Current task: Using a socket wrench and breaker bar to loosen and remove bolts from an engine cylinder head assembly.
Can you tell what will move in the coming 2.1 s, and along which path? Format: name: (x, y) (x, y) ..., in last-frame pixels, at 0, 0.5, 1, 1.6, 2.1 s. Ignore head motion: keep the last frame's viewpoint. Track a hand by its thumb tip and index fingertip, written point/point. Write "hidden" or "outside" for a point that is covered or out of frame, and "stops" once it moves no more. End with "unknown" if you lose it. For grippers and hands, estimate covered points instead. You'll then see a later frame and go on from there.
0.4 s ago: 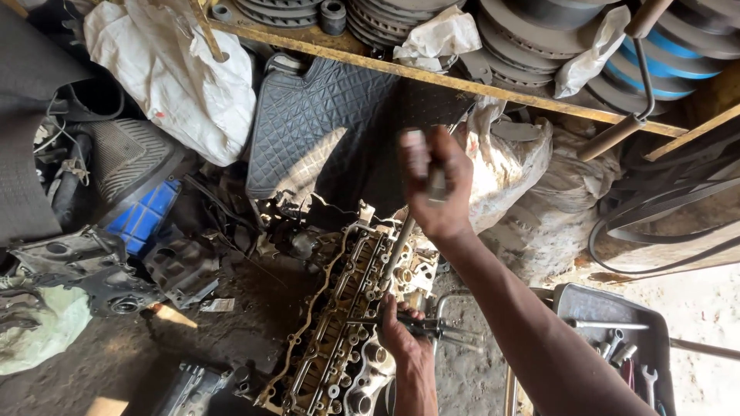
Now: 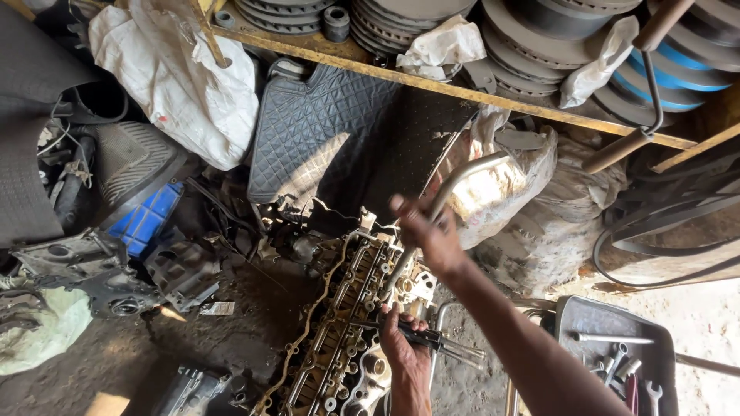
L-shaped steel socket wrench: (434, 210) (438, 211) (461, 196) (459, 193) (495, 146)
bunch of long cylinder head bolts: (428, 339) (409, 341) (420, 339) (421, 321) (426, 318)
left hand: (395, 305)/(383, 302) (405, 313)/(385, 304) (409, 304)/(390, 292) (395, 294)/(384, 297) (382, 280)/(391, 278)
right hand: (396, 206)/(414, 235) (390, 242)/(398, 258) (398, 233)/(409, 255) (394, 234)/(405, 255) (405, 209)/(419, 232)

